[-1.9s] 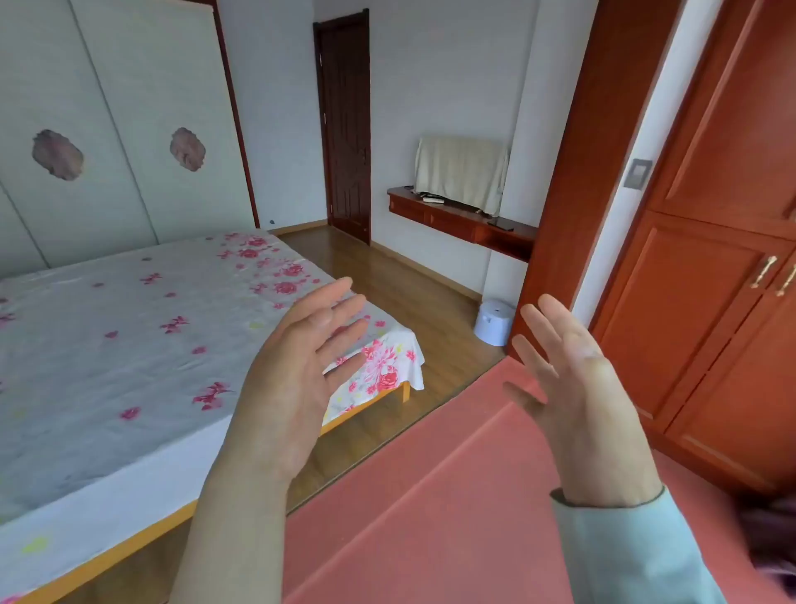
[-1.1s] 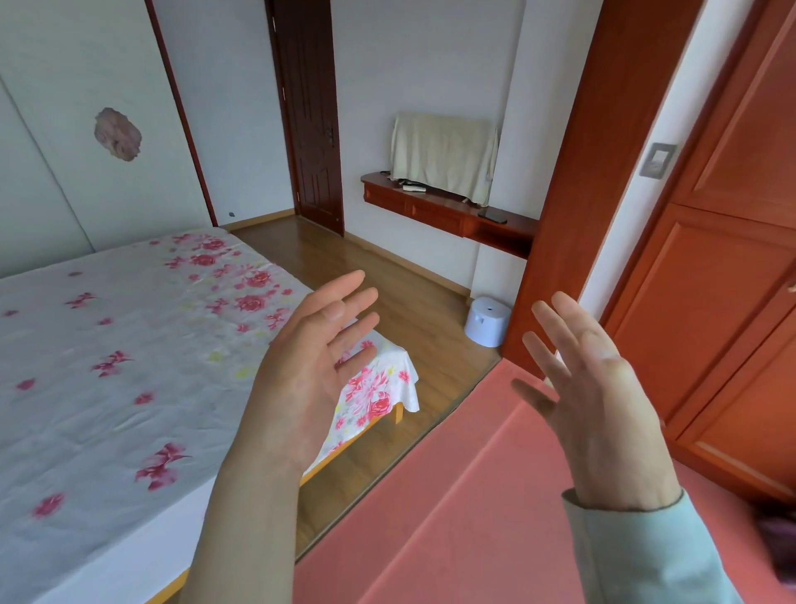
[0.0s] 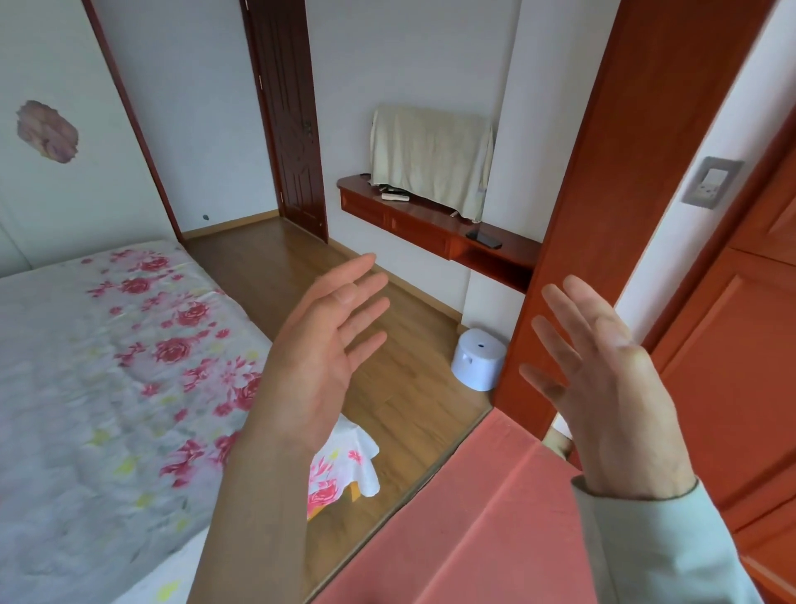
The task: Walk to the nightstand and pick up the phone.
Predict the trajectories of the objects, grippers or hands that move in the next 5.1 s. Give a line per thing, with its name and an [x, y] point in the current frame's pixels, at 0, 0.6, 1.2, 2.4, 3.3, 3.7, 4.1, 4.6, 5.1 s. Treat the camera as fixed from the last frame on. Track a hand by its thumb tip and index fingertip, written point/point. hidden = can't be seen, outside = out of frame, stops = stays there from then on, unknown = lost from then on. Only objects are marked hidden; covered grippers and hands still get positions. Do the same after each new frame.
black smartphone: [484, 239] [484, 239] [484, 239] [484, 239] [484, 239] [476, 240] [476, 245] [472, 206] [456, 140]
left hand: [352, 288]/[376, 253] [384, 166]/[395, 155] [417, 137]/[419, 134] [434, 135]/[439, 131] [446, 185]/[448, 184] [444, 206]/[447, 204] [446, 205]/[448, 204] [442, 177]/[446, 172] [427, 127]/[428, 122]
right hand: [600, 326]/[563, 278] [480, 163]/[474, 155] [481, 134]/[476, 132] [469, 146]/[470, 141] [468, 220]/[475, 211] [468, 237]/[479, 230] [472, 245]/[478, 231] [465, 210]/[474, 191] [449, 140]/[463, 123]

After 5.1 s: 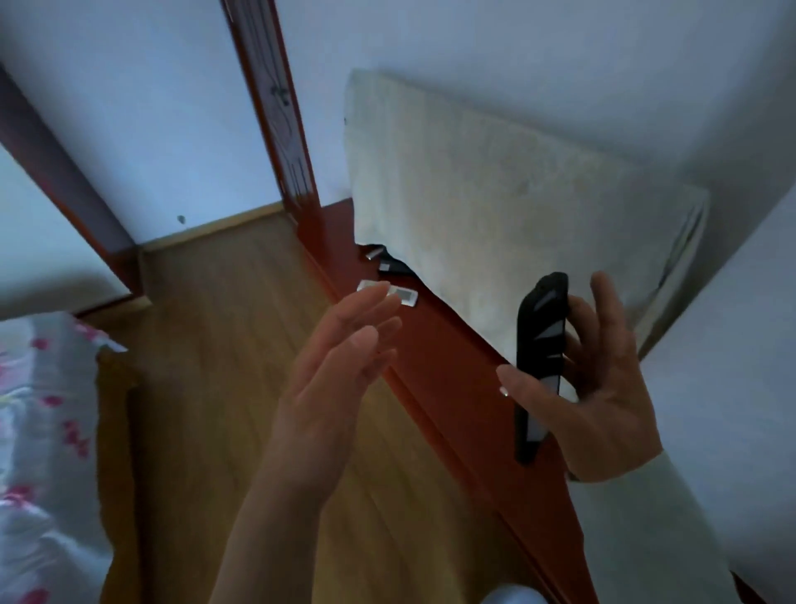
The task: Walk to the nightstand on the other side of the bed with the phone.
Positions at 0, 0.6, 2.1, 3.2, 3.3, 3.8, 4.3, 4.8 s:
black smartphone: [540, 361] [206, 215] [19, 99] outside outside outside outside outside
left hand: [373, 336]/[394, 289] [62, 218]/[81, 179] outside outside outside outside outside outside
right hand: [502, 380]/[593, 276] [205, 245]/[256, 142] [18, 111]/[31, 71] outside outside outside outside outside

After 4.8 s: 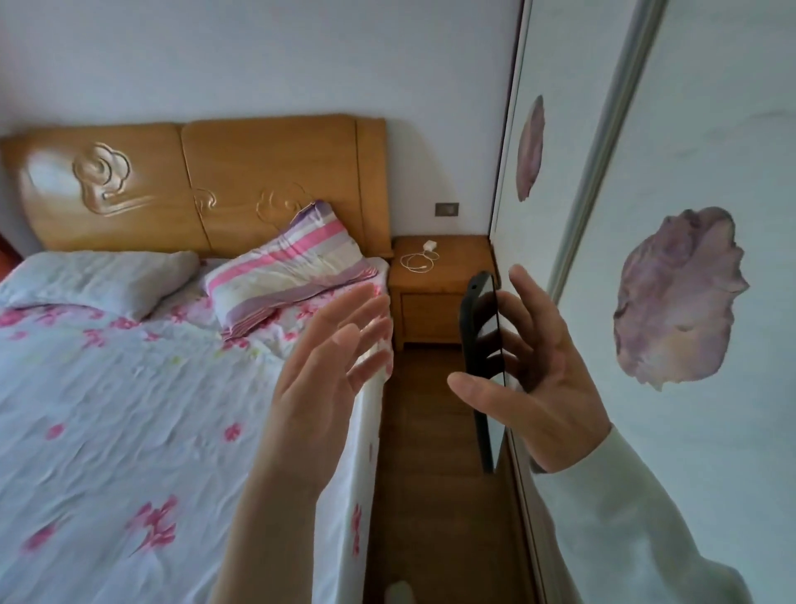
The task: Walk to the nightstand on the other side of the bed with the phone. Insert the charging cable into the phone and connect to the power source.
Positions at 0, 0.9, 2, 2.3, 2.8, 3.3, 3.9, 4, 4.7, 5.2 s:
black smartphone: [484, 367] [446, 116] [441, 130] [445, 157] [446, 207] [444, 225] stops
white charging cable: [417, 263] [417, 263] [417, 263] [417, 263] [417, 263] [417, 263] [421, 259] [421, 258] [422, 240] [422, 240]
left hand: [354, 325]/[378, 286] [403, 106]/[409, 99] [416, 125]/[420, 125] [421, 154]/[424, 153] [429, 209]/[429, 208] [428, 246]/[429, 243] [425, 267]/[424, 265] [425, 266]/[424, 265] [431, 242]/[432, 244] [431, 240]/[431, 243]
right hand: [456, 387]/[509, 268] [439, 126]/[458, 101] [437, 136]/[456, 126] [441, 163]/[457, 155] [443, 213]/[458, 203] [441, 228]/[455, 222] [436, 232]/[452, 226] [436, 232]/[452, 227] [443, 223]/[454, 229] [444, 222]/[453, 230]

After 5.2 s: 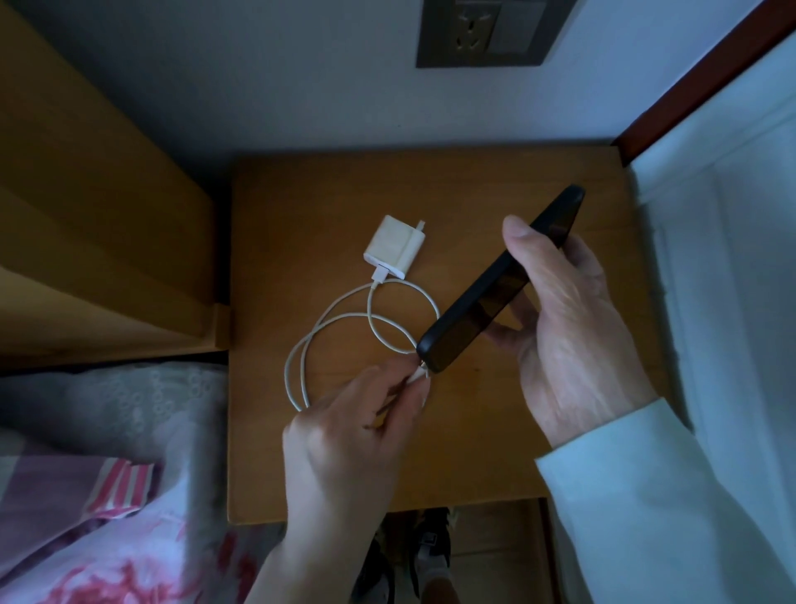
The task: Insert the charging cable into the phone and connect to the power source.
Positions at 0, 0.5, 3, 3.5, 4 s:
black smartphone: [500, 281] [498, 290] [537, 273] stops
white power adapter: [394, 247] [394, 247] [482, 42] [485, 45] [485, 29]
white charging cable: [358, 316] [362, 317] [483, 233] [484, 238] [487, 227]
left hand: [417, 378]/[414, 357] [435, 382]/[416, 319] [492, 70]/[483, 83] [495, 50]/[473, 88] [492, 32]/[469, 74]
right hand: [513, 227]/[531, 217] [501, 242]/[554, 217] unknown

